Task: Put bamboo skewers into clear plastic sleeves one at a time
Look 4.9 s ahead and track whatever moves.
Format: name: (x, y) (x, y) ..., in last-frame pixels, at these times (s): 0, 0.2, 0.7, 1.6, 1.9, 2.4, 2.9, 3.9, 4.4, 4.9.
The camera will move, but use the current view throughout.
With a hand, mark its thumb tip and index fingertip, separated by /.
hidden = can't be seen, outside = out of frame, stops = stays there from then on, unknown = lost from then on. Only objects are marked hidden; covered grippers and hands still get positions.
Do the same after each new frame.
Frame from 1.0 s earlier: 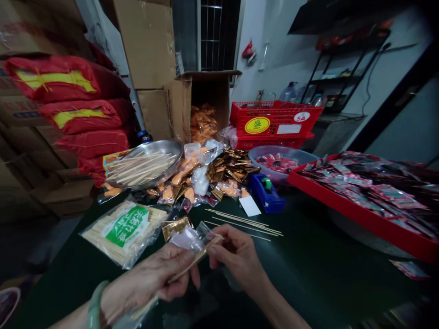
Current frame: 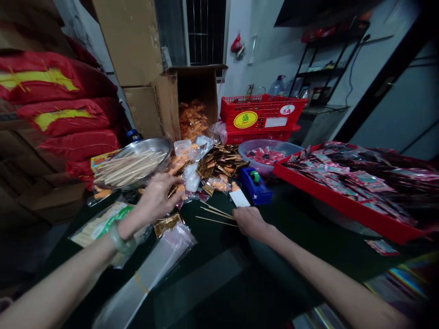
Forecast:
small bunch of bamboo skewers: (226, 215) (227, 203) (272, 243) (295, 266) (303, 264) (260, 269) (234, 283) outside outside outside
clear plastic sleeve: (202, 285) (202, 285) (206, 284) (212, 281) (210, 277) (224, 279) (231, 291) outside outside outside
left hand: (182, 190)/(182, 182) (206, 214)/(206, 217) (275, 253)/(270, 265) (231, 271)/(240, 270) (228, 267)/(229, 274) (238, 278)/(243, 288) (235, 258)/(233, 239) (200, 279)/(206, 266) (212, 327)/(231, 324) (206, 328)/(216, 290)
right hand: (242, 221)/(237, 221) (241, 210)/(240, 215) (275, 261)/(270, 245) (308, 256)/(302, 256) (314, 257)/(307, 256) (273, 261)/(271, 266) (254, 254)/(249, 249) (227, 262)/(225, 249) (225, 309)/(212, 309) (313, 273)/(314, 280)

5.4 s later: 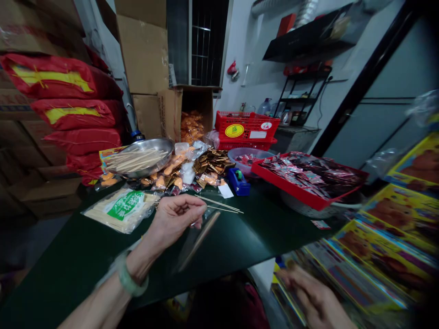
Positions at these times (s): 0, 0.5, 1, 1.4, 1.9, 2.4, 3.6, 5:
small bunch of bamboo skewers: (200, 240) (207, 247) (203, 272) (190, 267) (199, 256) (193, 267) (145, 145) hidden
clear plastic sleeve: (196, 239) (205, 244) (199, 270) (189, 262) (197, 251) (192, 264) (145, 146) hidden
small bunch of bamboo skewers: (219, 205) (219, 205) (219, 205) (219, 205) (219, 205) (219, 205) (210, 200) (221, 226)
left hand: (208, 210)/(207, 210) (215, 218)/(215, 222) (206, 218)/(208, 222) (199, 213)/(204, 221) (210, 222)/(204, 207) (208, 220)/(203, 237) (146, 154)/(140, 156) (214, 243)/(211, 251)
right hand: (278, 270)/(270, 269) (225, 230)/(223, 227) (222, 226)/(220, 229) (221, 230)/(215, 229) (219, 231)/(221, 227) (219, 220)/(218, 236) (218, 207)/(216, 203) (218, 220)/(220, 223)

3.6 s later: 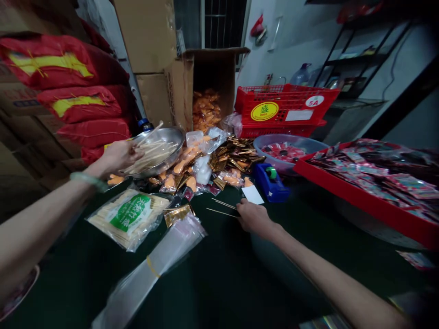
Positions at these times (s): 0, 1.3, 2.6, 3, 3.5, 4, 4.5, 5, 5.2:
small bunch of bamboo skewers: (230, 208) (256, 281) (206, 225) (215, 224) (197, 251) (181, 269) (200, 264) (245, 230) (291, 224)
clear plastic sleeve: hidden hidden hidden hidden (164, 279) (171, 270) (190, 260) (224, 234) (255, 227)
rubber-banded stack of clear sleeves: (152, 267) (152, 267) (152, 267) (152, 267) (141, 296) (156, 279) (163, 299) (158, 315) outside
left hand: (143, 153)/(136, 156) (240, 283)/(235, 292) unknown
right hand: (241, 218)/(238, 212) (256, 280)/(257, 279) (207, 217)/(205, 222) (213, 214)/(214, 215) (197, 234)/(201, 241) (186, 249)/(188, 248) (221, 238)/(224, 243) (256, 215)/(263, 225) (300, 211)/(307, 220)

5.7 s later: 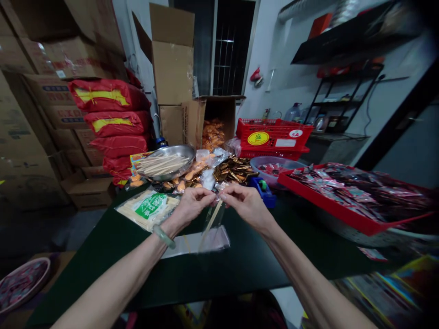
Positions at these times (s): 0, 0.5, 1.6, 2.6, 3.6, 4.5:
small bunch of bamboo skewers: (212, 219) (208, 211) hidden (235, 236) (227, 289) (218, 273)
clear plastic sleeve: (211, 220) (207, 212) hidden (232, 234) (227, 283) (216, 267)
left hand: (221, 197)/(219, 202) (218, 182)/(215, 187) (223, 205)/(226, 216) (239, 198)/(234, 207) (234, 229)/(234, 232) (227, 217)/(223, 211)
right hand: (219, 196)/(220, 200) (218, 185)/(219, 179) (229, 198)/(223, 201) unknown

